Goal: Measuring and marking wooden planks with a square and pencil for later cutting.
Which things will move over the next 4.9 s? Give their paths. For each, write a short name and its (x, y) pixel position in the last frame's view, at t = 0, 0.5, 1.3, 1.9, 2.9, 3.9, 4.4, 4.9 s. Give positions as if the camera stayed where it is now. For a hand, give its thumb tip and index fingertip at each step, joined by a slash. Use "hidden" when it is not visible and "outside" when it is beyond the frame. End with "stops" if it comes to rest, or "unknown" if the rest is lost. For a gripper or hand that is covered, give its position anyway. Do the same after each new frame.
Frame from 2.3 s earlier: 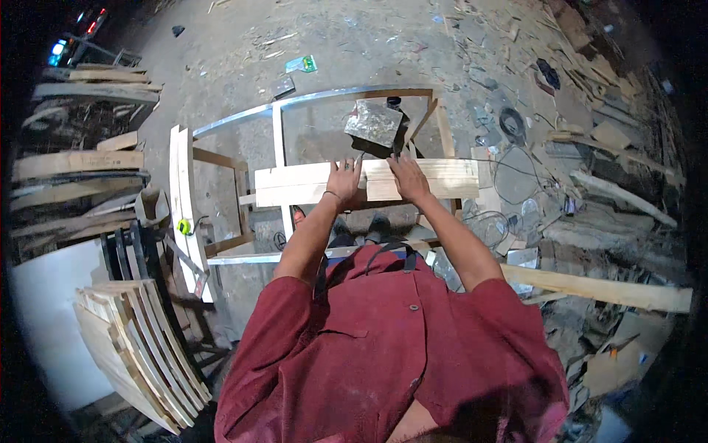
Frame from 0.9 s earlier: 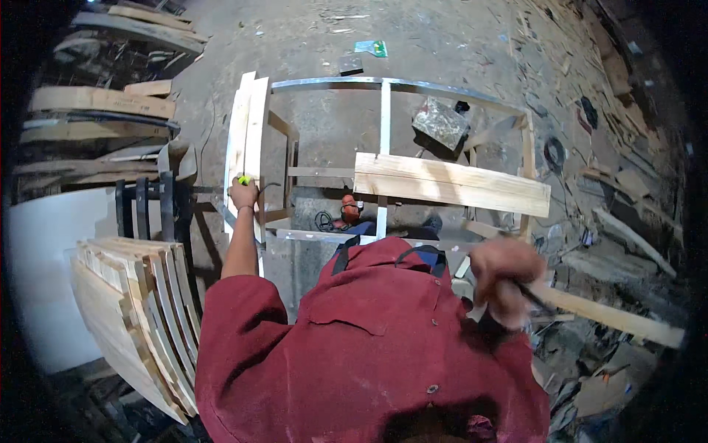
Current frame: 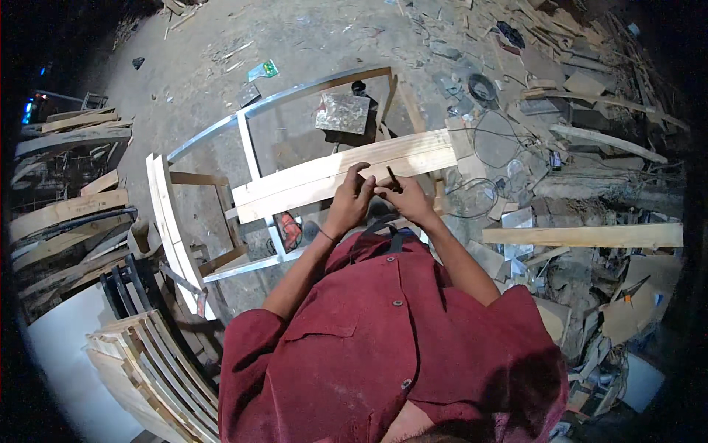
yellow-green tape measure: (362, 186) (346, 189) (342, 188) (344, 187) (342, 186) (341, 188) (340, 189) (254, 218)
dark pencil: (394, 179) (462, 161) (452, 158) (443, 155) (425, 165) (425, 161) (437, 162) (365, 179)
left hand: (370, 180)/(366, 169) (346, 189)/(339, 191) (343, 189)/(335, 190) (343, 188)/(335, 190) (343, 188)/(336, 191) (343, 189)/(336, 190) (345, 189)/(338, 191) (269, 212)/(265, 215)
right hand: (375, 192)/(377, 190) (454, 163)/(456, 168) (442, 150)/(432, 162) (430, 162)/(429, 162) (414, 169)/(411, 166) (412, 168)/(409, 166) (421, 164)/(419, 163) (349, 183)/(347, 179)

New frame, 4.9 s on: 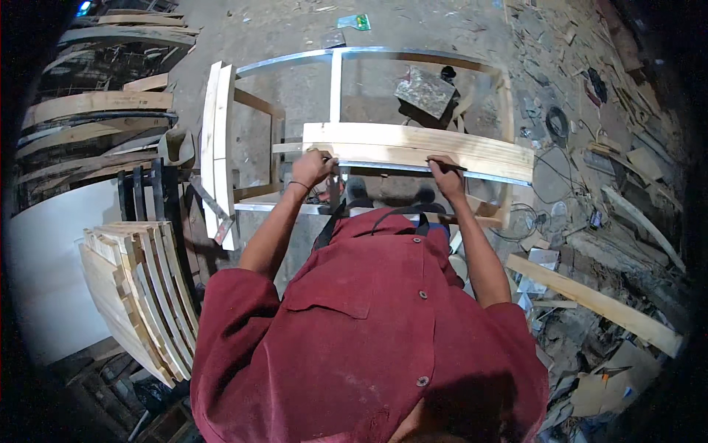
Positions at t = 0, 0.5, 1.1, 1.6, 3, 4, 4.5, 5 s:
yellow-green tape measure: (327, 161) (307, 160) (311, 163) (311, 163) (309, 156) (301, 135) (296, 137) (297, 140)
dark pencil: (448, 165) (350, 159) (340, 158) (341, 157) (368, 164) (460, 177) (525, 158) (525, 159)
left hand: (337, 160)/(331, 161) (314, 162)/(310, 163) (316, 164)/(310, 163) (313, 162)/(310, 163) (316, 155)/(313, 156) (311, 134)/(304, 134) (304, 135)/(296, 135) (300, 137)/(292, 136)
right hand: (432, 162)/(430, 158) (339, 162)/(338, 158) (328, 163)/(329, 159) (329, 162)/(330, 158) (352, 158)/(353, 152) (449, 172)/(450, 166) (512, 157)/(511, 154) (510, 157)/(509, 155)

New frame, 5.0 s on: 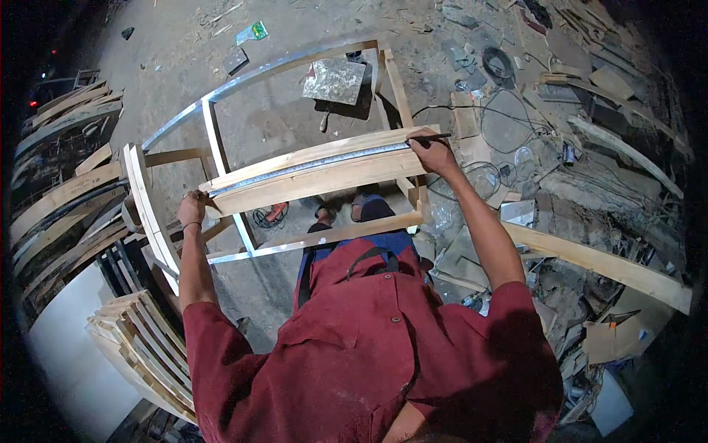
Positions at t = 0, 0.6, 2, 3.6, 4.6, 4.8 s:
yellow-green tape measure: (204, 197) (203, 197) (201, 196) (205, 196) (240, 208) (182, 209)
dark pencil: (431, 137) (430, 137) (405, 137) (231, 179) (207, 195) (232, 202)
left hand: (204, 194)/(200, 194) (207, 192)/(201, 195) (206, 192)/(202, 193) (211, 189)/(213, 191) (256, 207)/(248, 187) (196, 197)/(190, 196)
right hand: (411, 142)/(411, 139) (411, 141)/(410, 139) (388, 144)/(387, 142) (221, 188)/(225, 182) (192, 196)/(191, 187) (217, 199)/(214, 190)

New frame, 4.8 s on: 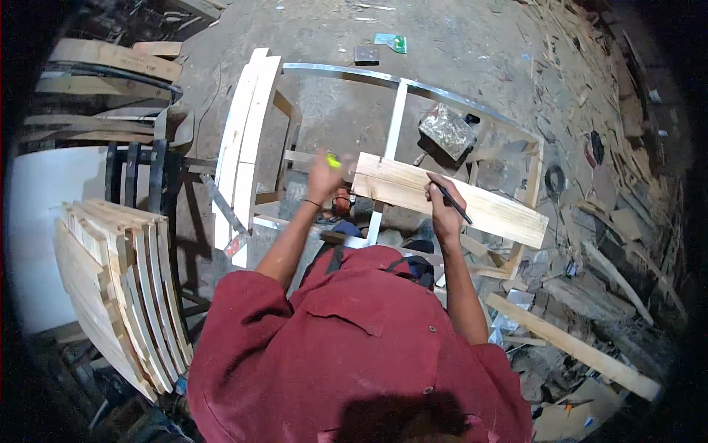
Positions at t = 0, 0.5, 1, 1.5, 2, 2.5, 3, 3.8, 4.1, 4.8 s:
yellow-green tape measure: (333, 162) (245, 173) (242, 180) stops
dark pencil: (450, 199) (449, 215) (454, 222) (442, 227) (404, 217) (485, 235) (540, 255) (530, 241) (533, 243) (536, 261)
metal try square with red handle: (227, 213) (227, 213) (224, 208) (223, 212) (234, 211) (493, 205) (544, 241) (538, 221) (539, 222) (535, 239)
left hand: (349, 160)/(328, 153) (256, 167)/(236, 163) (224, 198)/(206, 200) (219, 192)/(217, 196) (221, 189)/(224, 192) (475, 178)/(473, 178) (489, 233)/(508, 200) (493, 237)/(512, 204) (496, 239)/(512, 203) (506, 242)/(520, 207)
right hand: (431, 187)/(429, 176) (433, 201)/(431, 191) (454, 204)/(441, 197) (440, 211)/(428, 206) (396, 220)/(396, 209) (479, 234)/(480, 225) (539, 250)/(538, 246) (531, 235)/(529, 233) (533, 238)/(532, 234) (532, 255)/(530, 252)

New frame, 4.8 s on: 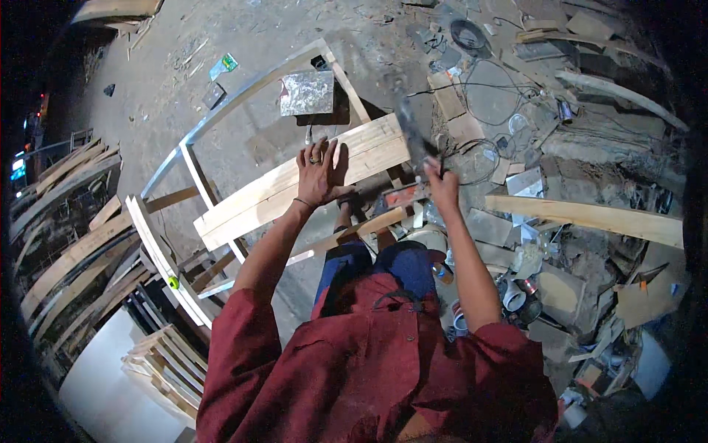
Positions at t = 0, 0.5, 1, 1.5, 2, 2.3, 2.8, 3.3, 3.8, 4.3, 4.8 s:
dark pencil: (440, 166) (394, 179) (395, 191) (390, 189) (387, 190) (386, 189) (384, 190) (383, 188) (394, 186) (375, 144) (394, 189)
metal try square with red handle: (415, 144) (354, 152) (357, 152) (358, 143) (359, 145) (358, 144) (357, 146) (355, 145) (351, 138) stops
left hand: (356, 188)/(335, 141) (351, 173)/(350, 148) (348, 171)/(349, 147) (351, 175)/(353, 151) (351, 176)/(354, 153) (350, 176)/(353, 153) (350, 176)/(352, 153) (352, 175)/(352, 153) (363, 169)/(348, 154) stops
right hand: (424, 166)/(426, 160) (377, 180)/(384, 179) (379, 191)/(380, 198) (376, 183)/(381, 187) (371, 185)/(378, 186) (370, 184)/(375, 183) (369, 185)/(378, 182) (368, 184)/(374, 184) (385, 183)/(387, 188) (368, 142)/(366, 130) (382, 182)/(384, 177)

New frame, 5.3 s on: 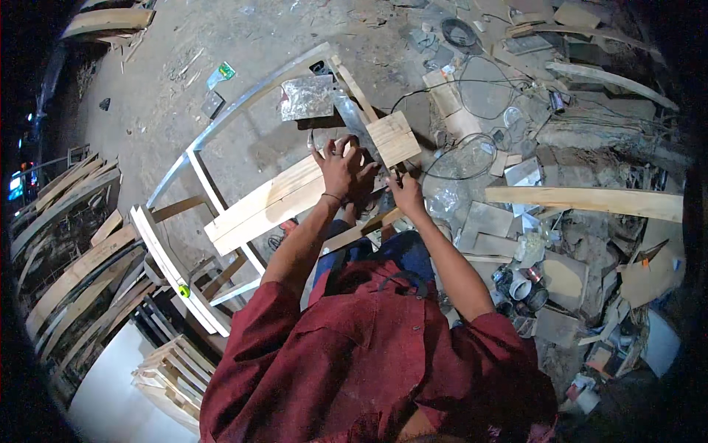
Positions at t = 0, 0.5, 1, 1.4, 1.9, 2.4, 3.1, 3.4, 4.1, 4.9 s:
dark pencil: (398, 177) (389, 182) (383, 185) (377, 187) (375, 188) (376, 187) (377, 187) (378, 187) (387, 174) (362, 167)
metal try square with red handle: (362, 134) (353, 144) (350, 146) (344, 148) (342, 149) (342, 149) (342, 149) (341, 149) (342, 146) (340, 140)
left hand: (372, 163)/(361, 150) (348, 167)/(350, 149) (346, 165)/(341, 147) (344, 166)/(336, 149) (342, 166)/(335, 149) (348, 168)/(337, 146) stops
right hand: (389, 177)/(392, 179) (378, 183)/(385, 187) (371, 187)/(377, 191) (368, 187)/(372, 193) (365, 188)/(369, 195) (365, 188)/(368, 192) (365, 188)/(368, 191) (366, 188)/(369, 191) (381, 168)/(383, 169) (365, 177)/(365, 170)

